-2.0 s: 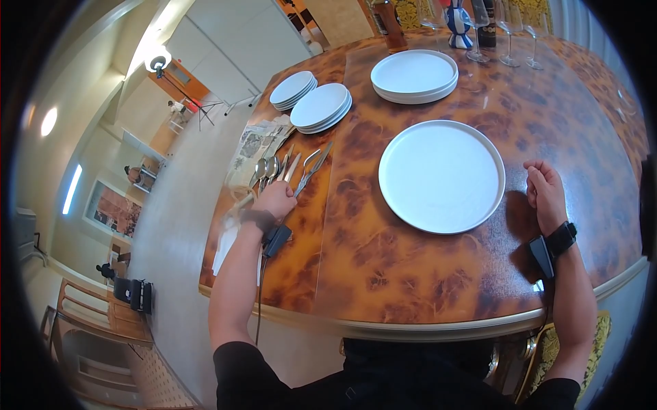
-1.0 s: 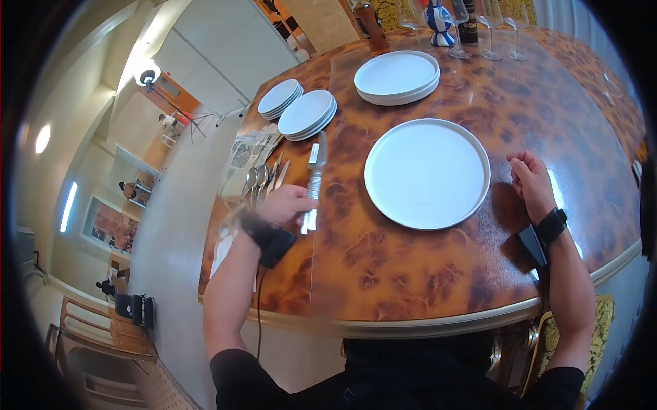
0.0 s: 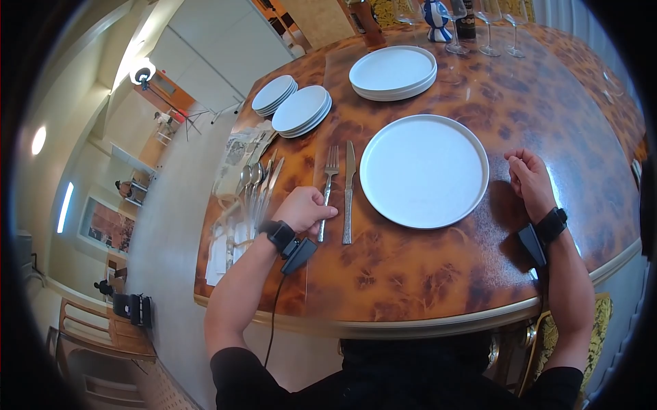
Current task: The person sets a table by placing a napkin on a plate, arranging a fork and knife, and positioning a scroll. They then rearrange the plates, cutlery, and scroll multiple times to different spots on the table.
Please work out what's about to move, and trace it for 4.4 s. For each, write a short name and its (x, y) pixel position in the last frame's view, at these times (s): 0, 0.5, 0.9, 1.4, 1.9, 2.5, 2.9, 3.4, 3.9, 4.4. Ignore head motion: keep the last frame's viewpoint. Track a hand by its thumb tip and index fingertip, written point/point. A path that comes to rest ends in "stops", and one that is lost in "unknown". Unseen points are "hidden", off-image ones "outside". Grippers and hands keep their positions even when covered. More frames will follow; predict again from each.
paper scroll tied with ribbon: hidden hidden (229, 238) (229, 242) (358, 285) (421, 272) stops
small white plate: (300, 108) (300, 108) (300, 108) (300, 108) (300, 108) (300, 108) (300, 108) (300, 108) (293, 108) (416, 155)
left hand: (335, 211)/(320, 213) (262, 205)/(254, 208) (226, 248)/(222, 249) (231, 261)/(226, 261) (313, 299)/(317, 292) (392, 284)/(390, 270) (341, 225)/(330, 203) (283, 121)/(280, 133) (265, 122)/(268, 122) (374, 147)/(384, 144)

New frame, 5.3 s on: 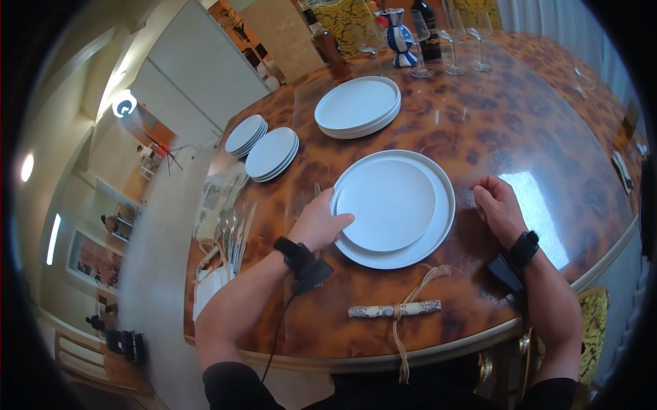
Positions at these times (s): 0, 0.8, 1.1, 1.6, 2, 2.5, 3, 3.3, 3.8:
large white rimmed plate: (357, 104) (357, 104) (357, 104) (408, 80) (454, 113) (441, 129) stops
large white rimmed plate: hidden hidden hidden (337, 116) (337, 116) (337, 116) (337, 116) (359, 107) (357, 94)
left hand: (352, 216)/(342, 198) (287, 269)/(291, 266) (287, 270)/(291, 267) (285, 271)/(291, 268) (288, 272)/(294, 271) (292, 274)/(296, 272) stops
right hand: (476, 188)/(472, 192) (401, 91)/(408, 91) (384, 102)/(394, 114) (449, 76)/(452, 89) (501, 121)/(501, 134) (492, 118)/(502, 128) (394, 102)/(401, 104) (409, 108)/(415, 108) (428, 87)/(443, 95)

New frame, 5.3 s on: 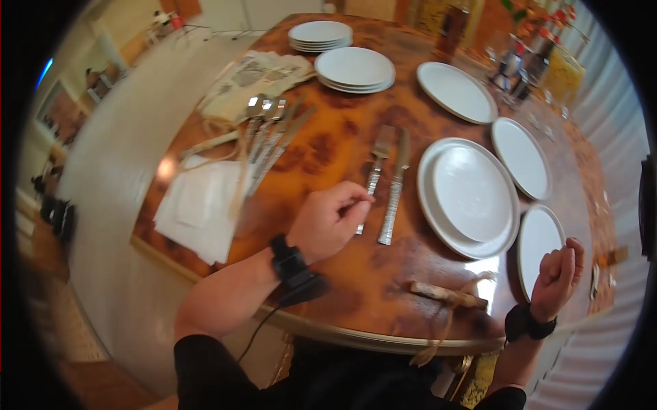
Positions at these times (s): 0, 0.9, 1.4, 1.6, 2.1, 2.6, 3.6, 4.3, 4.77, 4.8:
folded white napkin: (193, 201) (193, 201) (193, 201) (193, 201) (205, 191) (407, 132) (476, 192) stops
left hand: (365, 207)/(367, 203) (342, 183)/(345, 179) (165, 162)/(164, 160) (182, 195)/(173, 197) (197, 205)/(181, 203) (413, 136)/(388, 63) (352, 178)/(334, 207) (351, 185)/(332, 209) (351, 184)/(340, 206) (351, 183)/(341, 206)
right hand: (570, 250)/(567, 240) (547, 245)/(543, 240) (544, 254)/(538, 248) (541, 253)/(534, 247) (537, 249)/(529, 243) (540, 247)/(535, 242) (552, 246)/(547, 241) (546, 243)/(539, 237) stops

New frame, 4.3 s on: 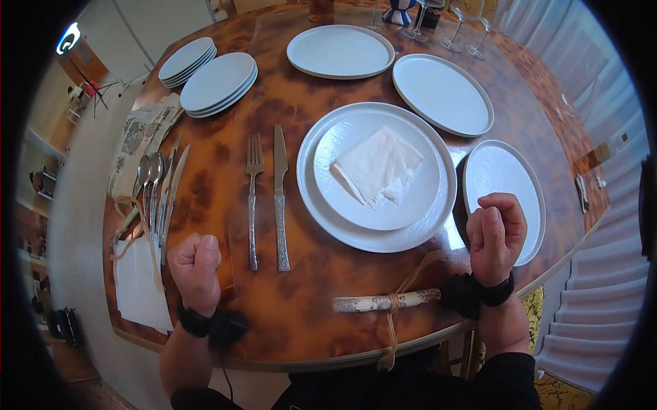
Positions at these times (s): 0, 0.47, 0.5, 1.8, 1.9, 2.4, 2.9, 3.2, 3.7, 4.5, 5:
left hand: (208, 238)/(205, 267) (205, 238)/(208, 263) (205, 238)/(208, 262) (212, 242)/(215, 266) (212, 243)/(215, 266) (215, 241)/(213, 234) (220, 246)/(182, 197) (223, 247)/(180, 197) (219, 248)/(174, 199) (208, 269)/(226, 267) (212, 276)/(227, 284)
right hand: (492, 209)/(481, 203) (493, 211)/(482, 206) (493, 212)/(482, 206) (487, 216)/(478, 213) (487, 216)/(478, 213) (491, 213)/(479, 213) (489, 218)/(487, 200) (488, 218)/(486, 199) (489, 218)/(487, 199) (488, 228)/(482, 213) (488, 229)/(482, 215)

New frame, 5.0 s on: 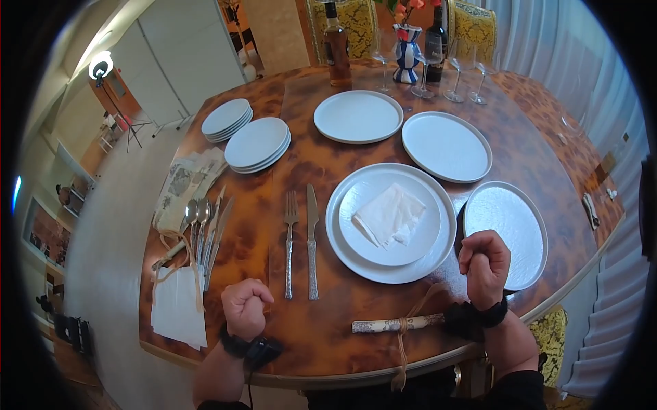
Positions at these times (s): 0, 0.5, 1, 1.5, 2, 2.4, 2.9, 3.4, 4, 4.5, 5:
left hand: (256, 295)/(268, 301) (259, 273)/(276, 278) (339, 193)/(319, 124) (336, 212)/(321, 140) (350, 237)/(343, 164) (338, 228)/(326, 150) (326, 227)/(330, 199) (328, 231)/(332, 204) (331, 236)/(334, 206) (374, 209)/(370, 196) (381, 220)/(373, 204)

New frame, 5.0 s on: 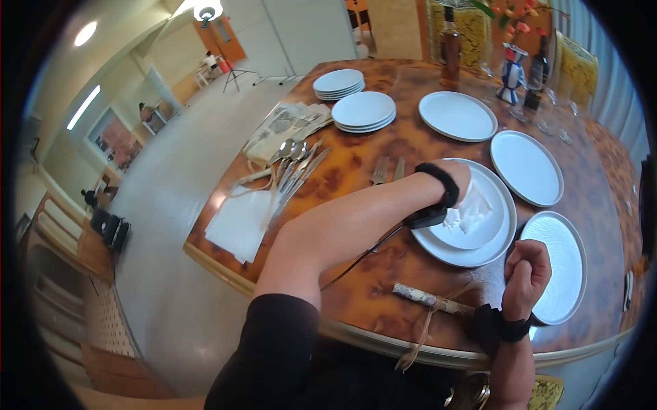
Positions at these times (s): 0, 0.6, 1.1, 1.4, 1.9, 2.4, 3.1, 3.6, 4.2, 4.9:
small white plate: (469, 212) (469, 212) (469, 212) (469, 212) (469, 212) (460, 207) (420, 111) (358, 106) stops
folded white napkin: (468, 208) (326, 86) (195, 173) (216, 184) (240, 220) (242, 213) stops
left hand: (453, 204)/(451, 189) (320, 97)/(317, 78) (187, 170)/(188, 160) (205, 188)/(205, 166) (228, 220)/(222, 195) (422, 186)/(413, 183) (389, 115)/(388, 120) (337, 111)/(339, 113) (336, 116)/(330, 119) (351, 208)/(354, 207)
right hand: (522, 262)/(518, 247) (524, 256)/(522, 240) (526, 251)/(522, 237) (525, 251)/(521, 237) (520, 259)/(515, 245) (521, 256)/(516, 241) (526, 264)/(522, 250) (522, 266)/(516, 253) (524, 266)/(518, 252) (587, 306)/(595, 293)

